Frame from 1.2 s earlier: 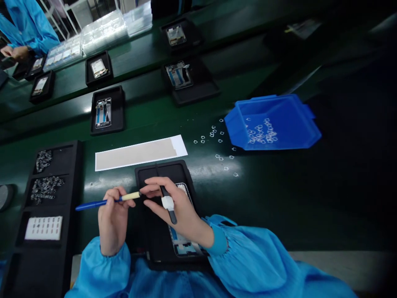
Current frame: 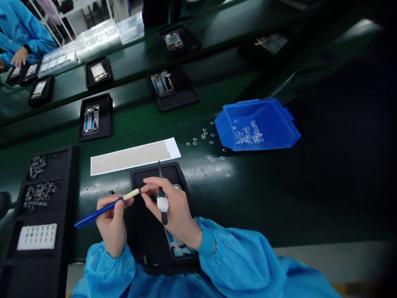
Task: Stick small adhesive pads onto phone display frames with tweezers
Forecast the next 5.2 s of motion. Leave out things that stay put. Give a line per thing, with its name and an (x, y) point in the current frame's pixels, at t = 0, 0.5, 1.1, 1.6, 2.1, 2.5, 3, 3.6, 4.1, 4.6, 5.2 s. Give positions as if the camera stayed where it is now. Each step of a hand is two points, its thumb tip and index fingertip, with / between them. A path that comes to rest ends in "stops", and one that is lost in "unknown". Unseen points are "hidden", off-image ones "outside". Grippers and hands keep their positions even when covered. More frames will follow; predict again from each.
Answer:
blue pen tool with cream tip: (107, 209) (111, 206) (122, 196) (124, 193) (142, 201) (148, 210) (144, 190) (158, 186) (165, 195) (153, 202) (140, 187)
black tweezers with white wrap: (163, 200) (163, 197) (186, 184) (267, 150) (194, 190) (195, 193) (191, 189) (190, 188) (189, 189) (189, 192) (191, 194)
tiny black component: (140, 190) (143, 191) (147, 196) (160, 187) (174, 184) (174, 183) (174, 184) hidden hidden hidden hidden
left hand: (120, 198)/(115, 199) (123, 197)/(119, 199) (126, 193)/(127, 192) (142, 190)/(136, 188) (159, 193)/(158, 191) (163, 196)/(165, 195) (159, 188)/(159, 185) (174, 186)/(172, 182) (177, 191)/(176, 186) (166, 198)/(167, 192) (157, 188)/(153, 186)
right hand: (146, 194)/(143, 183) (150, 192)/(145, 179) (172, 181)/(174, 167) (240, 145)/(240, 134) (176, 187)/(176, 177) (177, 188)/(176, 180) (183, 183)/(176, 176) (182, 185)/(177, 175) (183, 184)/(177, 175) (180, 187)/(178, 181) (181, 189)/(176, 180)

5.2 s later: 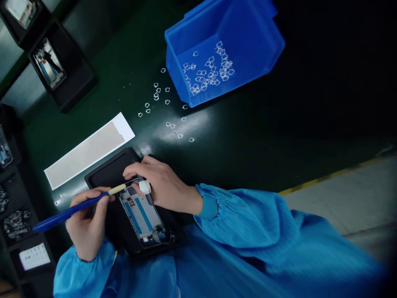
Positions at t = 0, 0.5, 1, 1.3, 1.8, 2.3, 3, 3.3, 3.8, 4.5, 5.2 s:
blue pen tool with cream tip: (79, 208) (79, 220) (96, 214) (98, 210) (102, 209) (117, 218) (114, 218) (118, 207) (102, 204) (118, 207) (130, 205)
black tweezers with white wrap: (145, 186) (149, 183) (146, 181) (144, 182) (144, 182) (144, 182) (144, 183) (145, 183) (145, 183) (145, 182) (165, 181)
left hand: (106, 195)/(100, 195) (105, 203)/(99, 205) (117, 199)/(113, 197) (121, 196)/(118, 191) (124, 195)/(120, 189) (130, 197)/(128, 192) (129, 195)/(125, 191) (131, 191)/(128, 188) (123, 190)/(121, 187) (130, 192)/(129, 188) (119, 200)/(127, 186)
right hand: (135, 184)/(123, 178) (125, 195)/(122, 181) (140, 178)/(127, 172) (139, 179)/(126, 173) (145, 179)/(127, 173) (133, 182)/(128, 174) (134, 180)/(127, 174) (138, 178)/(128, 175) (140, 179)/(127, 173) (138, 179)/(127, 174) (146, 179)/(137, 173)

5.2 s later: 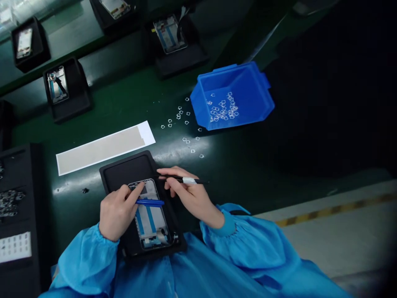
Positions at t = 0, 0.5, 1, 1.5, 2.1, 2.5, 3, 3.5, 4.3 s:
blue pen tool with cream tip: (141, 201) (128, 186) (132, 184) (143, 207) (124, 243) (60, 132) (51, 121) (59, 149) (74, 203)
black tweezers with white wrap: (185, 180) (177, 182) (170, 186) (187, 175) (184, 186) (202, 164) (184, 163) (190, 167) (117, 198)
black tray with phone display frame: (142, 205) (142, 205) (142, 205) (142, 205) (150, 215) (101, 126) (69, 88) stops
black tray with phone display frame: (67, 88) (67, 88) (67, 88) (67, 88) (67, 88) (67, 88) (44, 103) (111, 208) (145, 209)
left hand: (131, 194)/(141, 183) (127, 187)/(134, 174) (128, 184)/(134, 172) (130, 197)/(143, 187) (123, 237)/(116, 211) (75, 135)/(73, 127) (50, 125)/(48, 120) (98, 278)/(116, 264) (85, 199)/(87, 195)
right hand: (168, 176)/(158, 171) (157, 182)/(163, 184) (153, 185)/(156, 187) (165, 174)/(170, 177) (169, 177)/(159, 178) (187, 153)/(176, 149) (168, 155)/(156, 153) (178, 155)/(170, 143) (105, 198)/(94, 194)

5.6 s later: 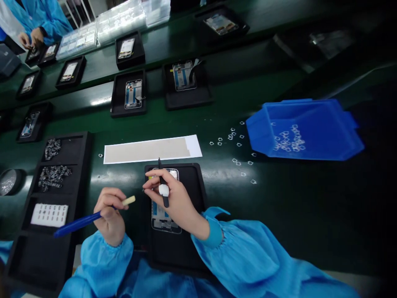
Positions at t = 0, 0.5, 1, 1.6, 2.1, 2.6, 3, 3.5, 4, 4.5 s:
blue pen tool with cream tip: (94, 217) (108, 210) (116, 212) (134, 184) (139, 187) (154, 191) (159, 189) (167, 192) (146, 194) (168, 203)
black tweezers with white wrap: (163, 187) (168, 189) (176, 190) (354, 138) (188, 180) (192, 192) (192, 192) (192, 192) (196, 191) (251, 159)
tiny black component: (144, 190) (147, 190) (157, 188) (168, 184) (173, 177) (182, 182) (185, 182) (187, 181) hidden hidden
left hand: (102, 207)/(122, 209) (122, 195)/(131, 202) (133, 197)/(139, 200) (146, 180)/(142, 180) (155, 185)/(153, 180) (164, 189)/(168, 185) (168, 188)/(172, 185) (176, 189)/(178, 185) (158, 187)/(162, 189) (165, 195)/(173, 187)
right hand: (147, 190)/(146, 177) (150, 194)/(151, 177) (159, 188)/(159, 175) (307, 138)/(323, 122) (186, 177)/(177, 170) (190, 189)/(179, 176) (192, 187)/(179, 176) (194, 187)/(179, 177) (192, 184)/(182, 178) (231, 151)/(221, 149)

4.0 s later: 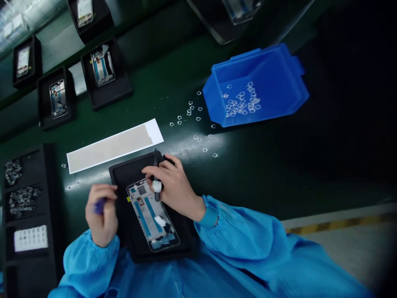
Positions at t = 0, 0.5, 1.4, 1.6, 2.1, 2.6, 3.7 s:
blue pen tool with cream tip: (100, 206) (136, 200) (145, 156) (131, 157) (131, 174) (134, 175) (138, 175)
black tweezers with white wrap: (157, 183) (194, 142) (173, 124) (193, 132) (163, 170) stops
left hand: (113, 194)/(118, 195) (131, 193)/(139, 183) (149, 157)/(151, 142) (132, 155)/(134, 144) (137, 174)/(136, 180) (138, 175)/(138, 178) (138, 176)/(139, 176)
right hand: (154, 177)/(142, 174) (175, 137)/(170, 135) (157, 125)/(165, 128) (165, 133)/(175, 139) (146, 173)/(153, 178) stops

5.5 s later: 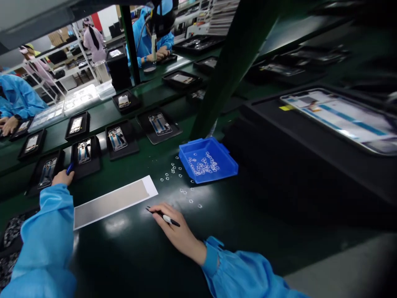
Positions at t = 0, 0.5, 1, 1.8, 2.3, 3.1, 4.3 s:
blue pen tool with cream tip: (69, 170) (69, 208) (69, 267) (85, 277) (90, 274) outside outside
black tweezers with white wrap: (165, 218) (185, 206) (176, 217) (128, 280) (131, 273) (136, 258) (148, 247)
black tray with phone display frame: (86, 156) (110, 198) (155, 273) stops
tiny black component: hidden hidden hidden (110, 274) (114, 270) (122, 260) (129, 249)
right hand: (155, 212)/(150, 214) (173, 201)/(167, 196) (165, 210)/(162, 202) (116, 271)/(106, 267) (117, 270)/(108, 262) (128, 258)/(115, 242) (135, 252)/(129, 233)

